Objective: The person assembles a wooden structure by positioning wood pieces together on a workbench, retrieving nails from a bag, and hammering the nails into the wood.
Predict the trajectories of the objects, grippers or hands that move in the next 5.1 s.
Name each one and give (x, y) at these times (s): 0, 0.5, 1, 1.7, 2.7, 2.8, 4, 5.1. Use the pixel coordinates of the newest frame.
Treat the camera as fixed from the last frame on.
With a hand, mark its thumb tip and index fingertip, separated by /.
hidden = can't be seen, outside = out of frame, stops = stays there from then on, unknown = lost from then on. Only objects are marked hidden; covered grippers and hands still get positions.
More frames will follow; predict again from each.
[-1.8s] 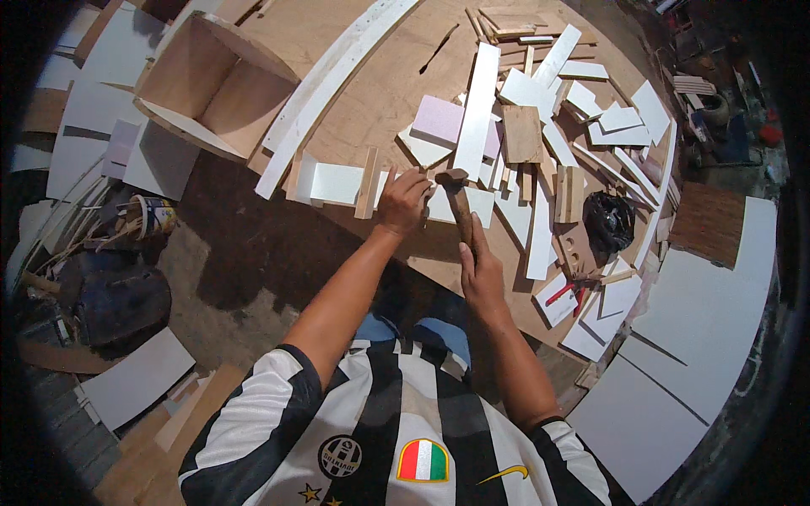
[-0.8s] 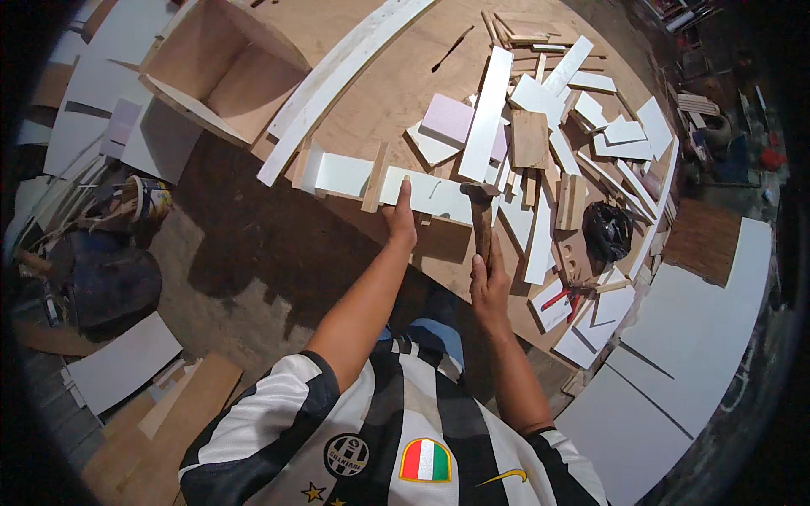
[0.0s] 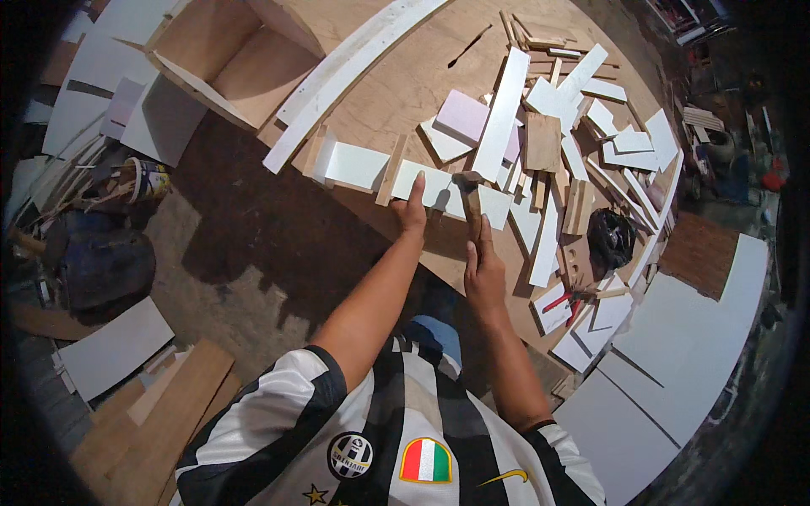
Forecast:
wooden-handled hammer: (473, 211) (481, 210) (472, 212) (467, 214) (476, 210) (479, 212) (466, 204) (509, 261)
left hand: (421, 177)/(411, 171) (418, 175)/(406, 169) (421, 175)/(411, 171) (419, 177)/(407, 171) (418, 176)/(408, 171) (418, 176)/(408, 170) (420, 173)/(412, 171) (418, 207)/(419, 214)
right hand: (474, 246)/(489, 216) (473, 245)/(489, 216) (470, 247)/(488, 219) (464, 245)/(480, 216) (465, 242)/(486, 215) (466, 243)/(489, 216) (460, 235)/(480, 206) (495, 279)/(508, 278)

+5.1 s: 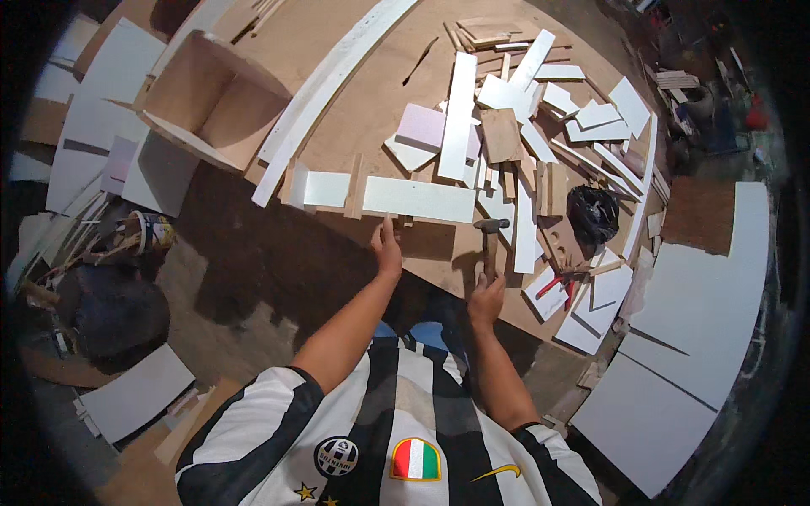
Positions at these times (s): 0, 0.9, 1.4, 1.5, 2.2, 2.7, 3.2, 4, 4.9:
small metal nail: hidden hidden hidden hidden hidden (584, 206) (566, 203) hidden hidden
left hand: (395, 218)/(399, 225) (557, 219)/(554, 211) (558, 234)/(565, 209) (558, 233)/(563, 209) (583, 201)/(576, 198) (589, 204)/(581, 201) (565, 198)/(561, 198) (389, 228)/(389, 220) (393, 228)/(392, 223)
right hand: (481, 274)/(495, 270) (551, 230)/(555, 220) (571, 204)/(572, 201) (569, 205)/(572, 204) (587, 203)/(584, 203) (595, 201)/(591, 203) (574, 202)/(567, 204) (393, 232)/(412, 228) (401, 232)/(413, 232)

